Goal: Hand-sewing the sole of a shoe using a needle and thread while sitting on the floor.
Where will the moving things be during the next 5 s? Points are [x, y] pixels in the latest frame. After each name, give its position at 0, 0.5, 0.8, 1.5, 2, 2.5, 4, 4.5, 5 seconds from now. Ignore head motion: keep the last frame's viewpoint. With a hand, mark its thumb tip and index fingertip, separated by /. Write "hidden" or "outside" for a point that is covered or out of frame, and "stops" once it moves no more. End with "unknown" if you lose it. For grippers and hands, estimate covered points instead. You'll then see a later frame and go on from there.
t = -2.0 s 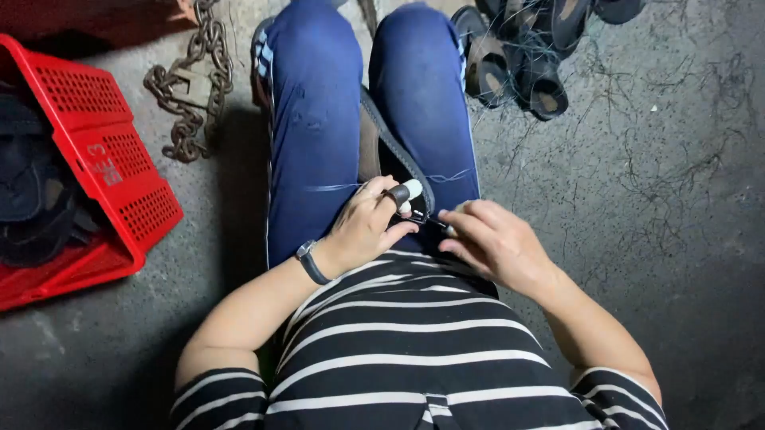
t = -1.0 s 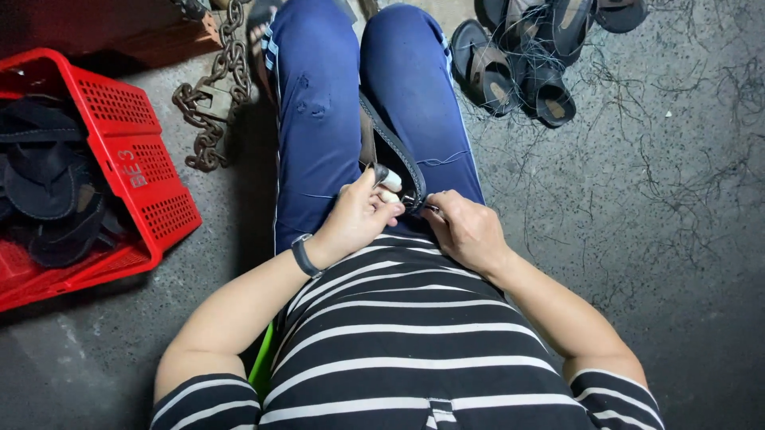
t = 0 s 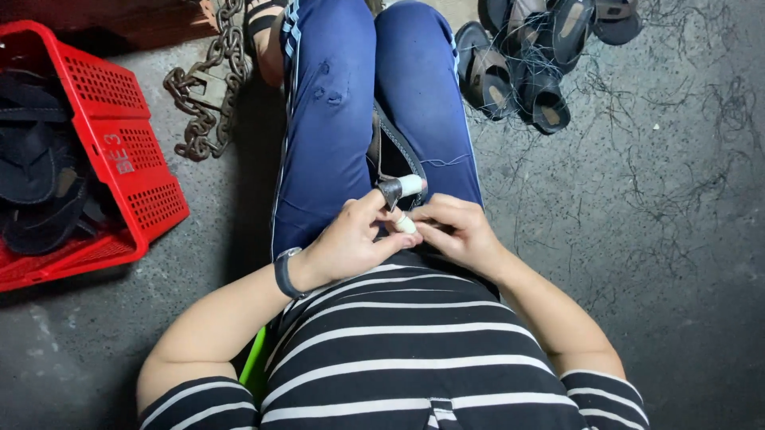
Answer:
black flip-flop with brown strap: [394, 155] [383, 138] [383, 138] [383, 138] [383, 138] [386, 134] [396, 144] stops
metal sewing awl needle: [423, 223] [432, 218] [438, 214] hidden hidden [425, 193] hidden hidden [443, 203]
pale blue sewing thread: [412, 217] [377, 188] [420, 213] [367, 160] [373, 186] [325, 165] [411, 207] [417, 192] [394, 180]
left hand: [420, 237]/[411, 217] [293, 162]/[293, 121] [415, 216]/[400, 227] [432, 207]/[406, 195] [307, 189]/[320, 184] [417, 199]/[394, 196] [413, 225]/[410, 178] [248, 120]/[235, 82] [377, 123]/[378, 147]
right hand: [415, 230]/[409, 222] [636, 151]/[605, 148] [448, 205]/[423, 180] [465, 225]/[461, 214] [454, 201]/[429, 188] [438, 199]/[430, 192] [425, 207]/[417, 205] [725, 137]/[721, 122] [445, 183]/[422, 176]

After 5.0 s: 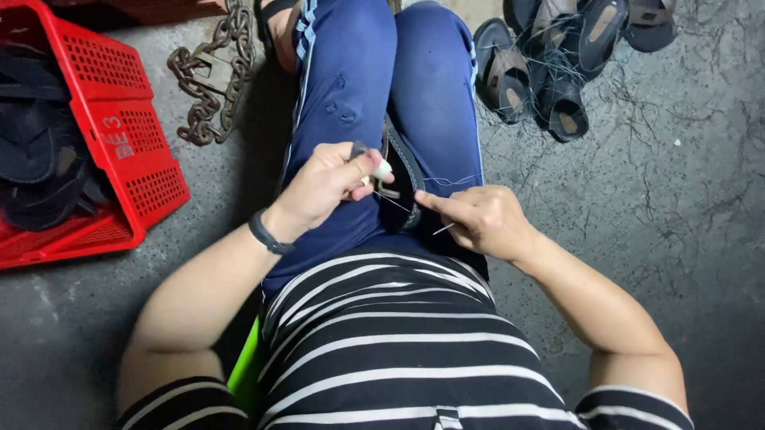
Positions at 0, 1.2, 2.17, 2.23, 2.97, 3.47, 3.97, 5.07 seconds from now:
black flip-flop with brown strap: [403, 167] [396, 138] [394, 149] [395, 146] [393, 144] [393, 144] [389, 142] [395, 133]
metal sewing awl needle: [445, 228] hidden [417, 227] [420, 225] [417, 243] [424, 238] [431, 234] hidden
pale blue sewing thread: [396, 203] [316, 194] [317, 204] [318, 205] [406, 236] [400, 222] [387, 214] [327, 186]
left hand: [381, 146]/[380, 171] [414, 247]/[395, 244] [403, 226]/[399, 212] [409, 230]/[401, 214] [404, 262]/[396, 233] [346, 190]/[334, 187] [385, 182]/[383, 187] [413, 230]/[391, 208]
right hand: [449, 207]/[425, 198] [428, 256]/[431, 258] [428, 234]/[423, 220] [436, 236]/[425, 221] [412, 254]/[410, 245] [513, 223]/[522, 187] [427, 214]/[411, 207] [456, 229]/[429, 214]

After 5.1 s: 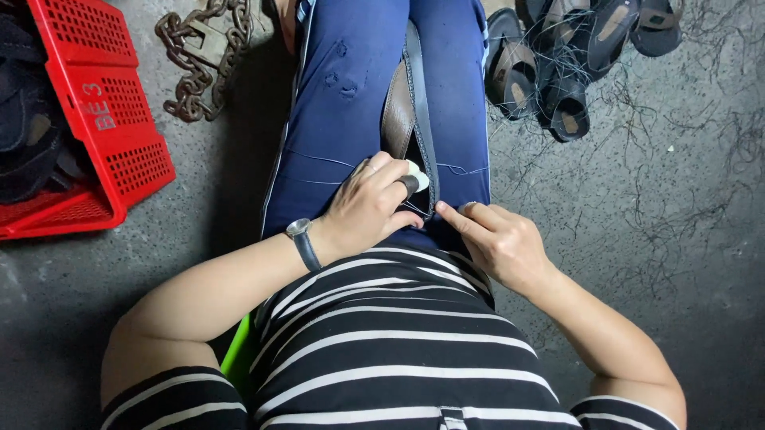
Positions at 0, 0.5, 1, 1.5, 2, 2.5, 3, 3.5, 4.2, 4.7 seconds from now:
metal sewing awl needle: hidden [419, 220] hidden hidden hidden hidden [449, 249] [442, 236] [434, 222] [431, 237]
pale blue sewing thread: [332, 173] [326, 187] [336, 178] [406, 228] [402, 222] [438, 246] [435, 226] [325, 175] [318, 202] [310, 206]
left hand: [422, 224]/[400, 200] [417, 233]/[395, 231] [423, 230]/[406, 219] [396, 243]/[387, 228] [353, 196]/[329, 199] [403, 233]/[385, 241] [388, 204]/[378, 203] [419, 231]/[398, 209] [407, 226]/[406, 226] [415, 226]/[395, 220]
right hand: [468, 225]/[441, 208] [428, 232]/[423, 217] [453, 234]/[440, 220] [425, 251]/[413, 251] [564, 266]/[551, 273] [446, 229]/[429, 205] [447, 256]/[444, 218] [459, 225]/[435, 214] [433, 228]/[430, 215] [436, 243]/[430, 231]

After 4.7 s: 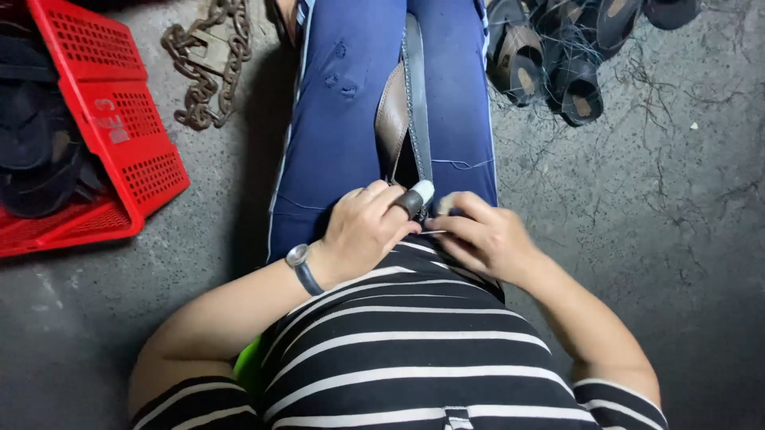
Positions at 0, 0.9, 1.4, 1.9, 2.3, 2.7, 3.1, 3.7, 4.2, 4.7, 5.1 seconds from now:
black flip-flop with brown strap: [404, 117] [397, 136] [386, 118] [408, 116] [413, 94] [411, 110] [411, 110] [411, 110] [411, 110] [411, 106] [421, 112]
metal sewing awl needle: [433, 232] hidden hidden hidden [444, 205] [455, 191] [429, 208] [447, 200] [449, 207] [442, 209] [438, 210]
pale blue sewing thread: [311, 205] hidden hidden [392, 184] [409, 176] [410, 189] [408, 192] [408, 190] [381, 178] [321, 180] [324, 191]
left hand: [417, 222]/[396, 216] [395, 217]/[399, 209] [381, 222]/[373, 203] [325, 140]/[314, 128] [414, 155]/[406, 187] [403, 167]/[393, 191] [387, 167]/[391, 184] [382, 168]/[386, 185] [232, 111]/[193, 109] [429, 207]/[409, 182] [432, 234]/[411, 226]

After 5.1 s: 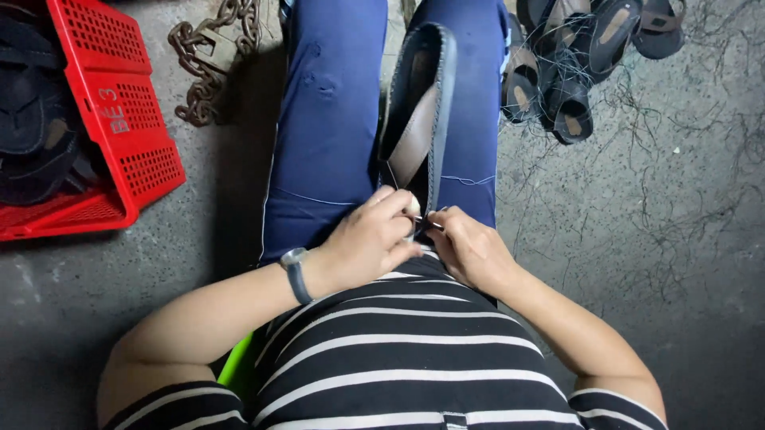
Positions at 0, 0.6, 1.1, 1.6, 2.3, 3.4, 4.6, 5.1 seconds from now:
metal sewing awl needle: [430, 223] hidden hidden hidden [451, 222] hidden hidden hidden
pale blue sewing thread: [317, 198] [327, 208] [374, 211] [423, 213] [414, 196] [312, 191] [317, 189] [366, 200]
left hand: [424, 247]/[403, 238] [427, 223]/[414, 219] [420, 248]/[413, 215] [273, 115]/[253, 118] [423, 209]/[387, 204] [422, 236]/[403, 213] [407, 235]/[397, 220] [413, 248]/[408, 213]
right hand: [432, 233]/[431, 221] [480, 244]/[459, 212] [429, 241]/[417, 237] unknown

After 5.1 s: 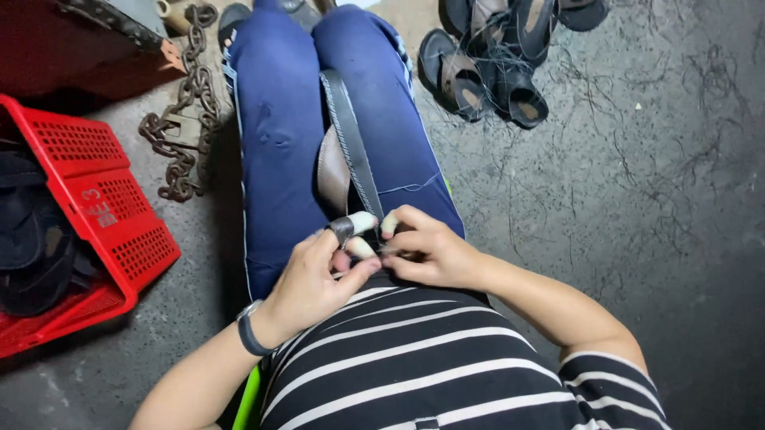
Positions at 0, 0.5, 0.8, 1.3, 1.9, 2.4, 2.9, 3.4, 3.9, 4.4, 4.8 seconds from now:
black flip-flop with brown strap: [347, 161] [347, 161] [343, 156] [335, 160] [349, 149] [348, 158] [362, 149] [356, 153] stops
metal sewing awl needle: hidden hidden [395, 250] [389, 236] [388, 232] [387, 230] hidden hidden hidden [428, 239] hidden
pale blue sewing thread: [323, 230] [369, 229] [394, 192] [324, 223] [273, 235] [267, 244] [287, 249] [289, 249] [285, 254] [337, 224] [367, 230]
left hand: [372, 263]/[361, 233] [330, 239]/[310, 229] [343, 219]/[348, 240] [217, 191]/[195, 200] [377, 232]/[358, 221] [366, 230]/[351, 232] [399, 244]/[376, 235] [406, 237]/[373, 212] [400, 236]/[373, 219] [288, 220]/[269, 237] [373, 244]/[345, 236]
right hand: [388, 257]/[387, 256] [484, 195]/[473, 176] [400, 225]/[378, 217] [409, 237]/[396, 225] [400, 234]/[385, 220] [396, 232]/[386, 219] [447, 231]/[401, 204] [430, 231]/[404, 211] [438, 260]/[409, 244] [434, 249]/[424, 220] [420, 220]/[392, 215]

